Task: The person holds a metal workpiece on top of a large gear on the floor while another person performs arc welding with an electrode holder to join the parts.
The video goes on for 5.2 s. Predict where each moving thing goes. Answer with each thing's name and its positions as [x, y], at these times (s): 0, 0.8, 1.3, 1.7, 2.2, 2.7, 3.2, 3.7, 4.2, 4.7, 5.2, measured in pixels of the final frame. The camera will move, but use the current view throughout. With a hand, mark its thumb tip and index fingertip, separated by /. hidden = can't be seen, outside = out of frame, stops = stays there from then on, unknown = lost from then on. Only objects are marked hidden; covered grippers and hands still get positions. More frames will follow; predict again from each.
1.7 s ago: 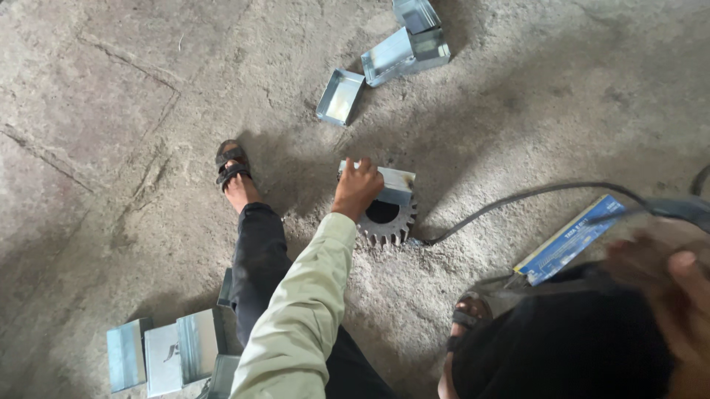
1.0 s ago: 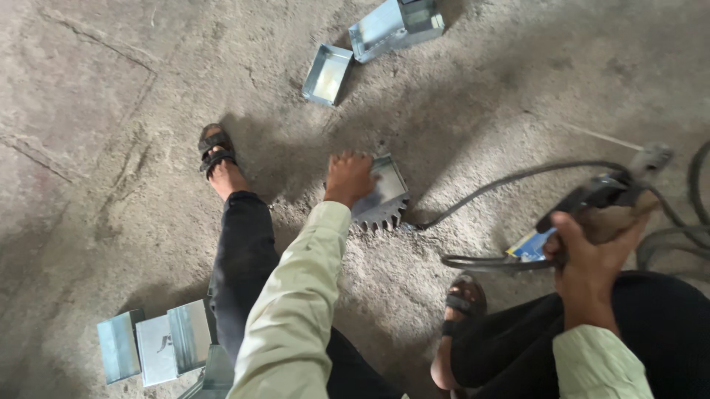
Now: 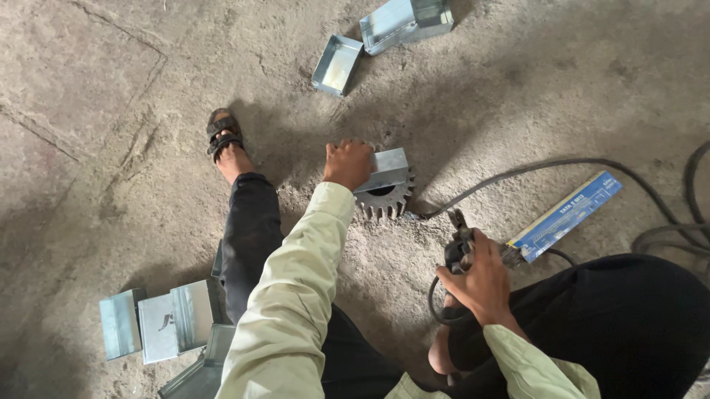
welding electrode holder with rod: [460, 246] [455, 242] [516, 255] [511, 265] [510, 264] [510, 264] [533, 254] [515, 261] [496, 269] stops
left hand: [369, 168]/[367, 162] [370, 172]/[368, 159] [366, 173]/[369, 155] [369, 179]/[367, 128] [360, 161]/[364, 123] [368, 175]/[365, 129] [370, 179]/[365, 127] [368, 182]/[365, 130] [364, 184]/[361, 131] [362, 177]/[358, 127] [349, 158]/[357, 122]
right hand: [442, 268]/[476, 229] [441, 266]/[469, 228] [485, 272]/[523, 232] [481, 282]/[518, 239] [480, 282]/[517, 242] [481, 284]/[516, 243] [505, 271]/[526, 239] [460, 281]/[496, 246] [460, 283]/[502, 248] stops

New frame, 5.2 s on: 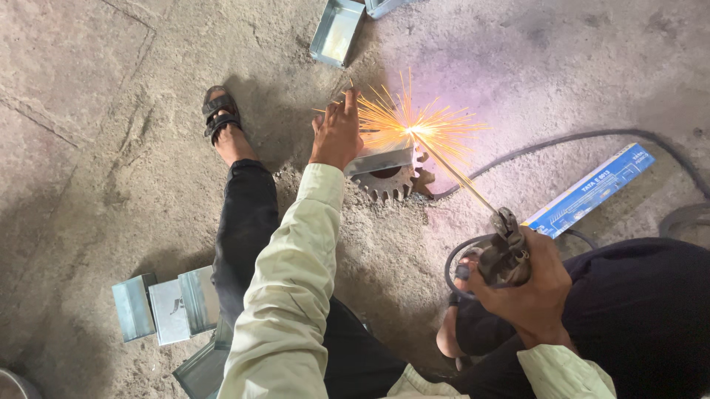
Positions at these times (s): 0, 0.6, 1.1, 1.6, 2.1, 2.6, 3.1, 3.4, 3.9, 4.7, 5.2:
welding electrode holder with rod: [506, 253] [540, 240] [505, 255] [505, 256] [510, 255] [545, 146] [538, 140] [527, 183] [523, 198] stops
galvanized sheet metal box: [376, 154] [377, 151] [380, 147] [379, 147] [380, 146] [377, 155] [361, 106] [360, 123] [366, 121] stops
left hand: [347, 132]/[354, 92] [368, 157]/[366, 141] [374, 146]/[365, 122] [365, 141]/[366, 134] [368, 131]/[361, 124] [378, 166]/[370, 140] [361, 109]/[360, 110] [354, 123]/[356, 125] [361, 122]/[360, 123] stops
right hand: [471, 264]/[514, 229] [505, 250]/[539, 226] [468, 269]/[515, 229] [467, 267]/[515, 229] [475, 266]/[515, 230] [510, 160]/[565, 138] [493, 157]/[555, 123] [490, 201]/[548, 161] [492, 221]/[539, 183] stops

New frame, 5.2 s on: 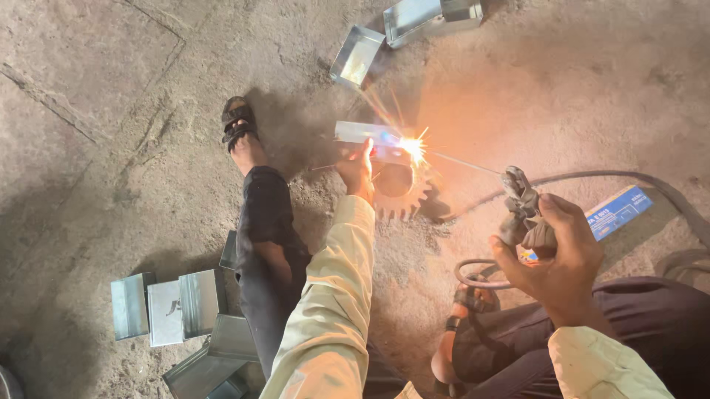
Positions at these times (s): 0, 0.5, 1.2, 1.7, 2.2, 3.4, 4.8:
welding electrode holder with rod: [524, 216] [548, 209] [566, 198] [566, 171] hidden [514, 119] [559, 183]
galvanized sheet metal box: [374, 141] [374, 140] [356, 138] [349, 25] stops
sheet metal box with printed marking: hidden hidden hidden hidden [237, 390] [321, 162] [366, 144]
left hand: [370, 141]/[368, 144] [369, 140]/[369, 145] [356, 107]/[361, 116] [182, 201]/[188, 180] [278, 355]/[257, 371] [277, 168]/[271, 147] [361, 150]/[362, 125]
right hand: [497, 236]/[540, 203] [511, 227]/[559, 201] [526, 209]/[594, 185] [534, 187]/[584, 160] [511, 138]/[504, 145] [474, 131]/[526, 119] [507, 208]/[569, 169]

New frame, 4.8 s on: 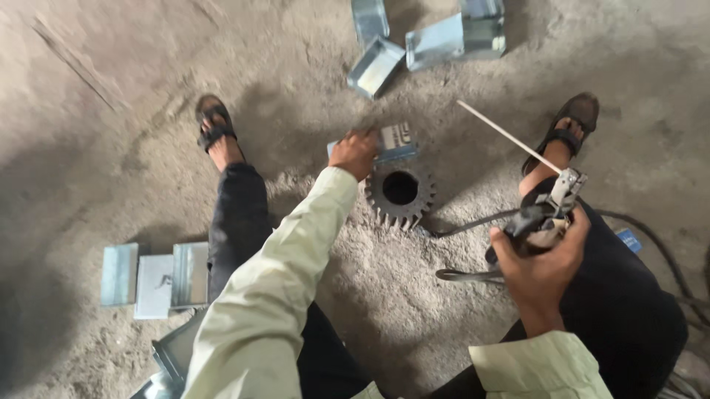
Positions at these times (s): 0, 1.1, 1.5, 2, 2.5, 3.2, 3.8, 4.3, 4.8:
welding electrode holder with rod: [547, 216] [546, 195] [574, 179] [553, 210] [527, 220] [542, 245] stops
sheet metal box with printed marking: [375, 145] [390, 154] [390, 150] [395, 183] [392, 165] [396, 158] [407, 155] stops
left hand: [369, 149]/[376, 127] [385, 159]/[389, 145] [386, 151]/[395, 139] [390, 180]/[399, 173] [392, 164]/[394, 157] [393, 157]/[400, 142] [400, 159]/[408, 141] [402, 157]/[409, 140] [403, 153]/[406, 145]
right hand: [495, 230]/[559, 205] [503, 202]/[561, 186] [529, 189]/[589, 172] [516, 216]/[575, 191] [492, 231]/[543, 198] [507, 258]/[551, 222] [511, 256]/[551, 222] [511, 256]/[555, 221] [508, 260]/[548, 226]

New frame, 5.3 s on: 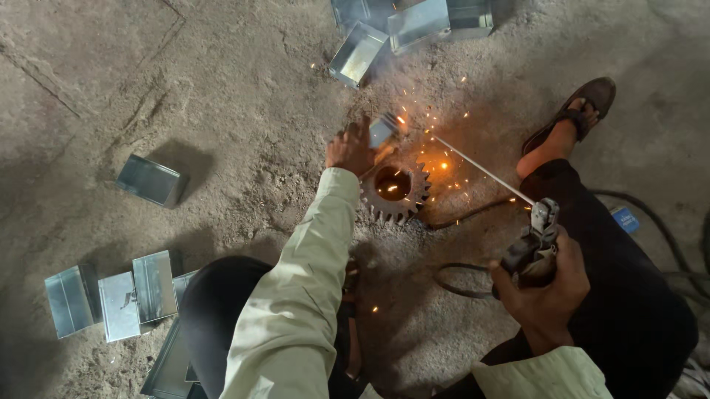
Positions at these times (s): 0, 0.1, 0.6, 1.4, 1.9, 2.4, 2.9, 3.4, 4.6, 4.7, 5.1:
welding electrode holder with rod: [532, 250] [532, 247] [525, 248] [511, 253] [511, 252] [525, 256] [528, 253] [517, 252] stops
sheet metal box with printed marking: [371, 140] [366, 152] [373, 143] [383, 155] [381, 158] [379, 158] [374, 164] [375, 151] hidden hidden [375, 154]
left hand: [378, 151]/[366, 122] [377, 146]/[364, 118] [376, 155]/[366, 139] [361, 148]/[367, 150] [365, 151]/[369, 154] [368, 142]/[370, 140] [392, 176]/[384, 155] [364, 146]/[370, 142] [374, 166]/[373, 154] stops
right hand: [492, 260]/[545, 223] [493, 261]/[543, 225] [489, 261]/[535, 225] [478, 266]/[521, 229] [477, 268]/[518, 235] [482, 266]/[535, 232] [490, 264]/[540, 231] [483, 268]/[527, 233] [483, 276]/[516, 253] [482, 275]/[504, 258] [485, 270]/[533, 234]

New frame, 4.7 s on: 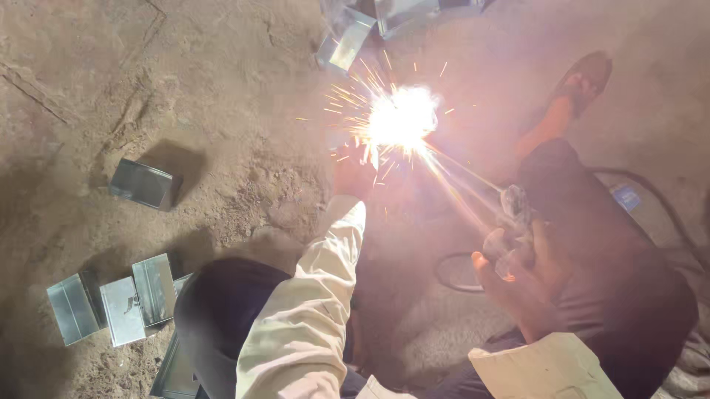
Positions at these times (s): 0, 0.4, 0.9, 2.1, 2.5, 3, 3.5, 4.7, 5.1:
welding electrode holder with rod: [510, 233] [514, 230] [518, 230] [495, 230] [493, 233] [497, 234] [495, 234] [544, 241] [508, 239]
left hand: [370, 157]/[368, 145] [369, 155]/[369, 142] [360, 143]/[365, 127] [365, 148]/[367, 130] [366, 149]/[365, 132] [366, 149]/[367, 130] [370, 151]/[370, 130] [372, 146]/[368, 100] [367, 146]/[361, 102]
right hand: [481, 252]/[499, 233] [483, 247]/[526, 207] [484, 246]/[525, 206] [467, 245]/[506, 210] [465, 248]/[503, 211] [468, 249]/[509, 208] [466, 249]/[506, 210] [539, 232]/[544, 224] [476, 251]/[519, 219]

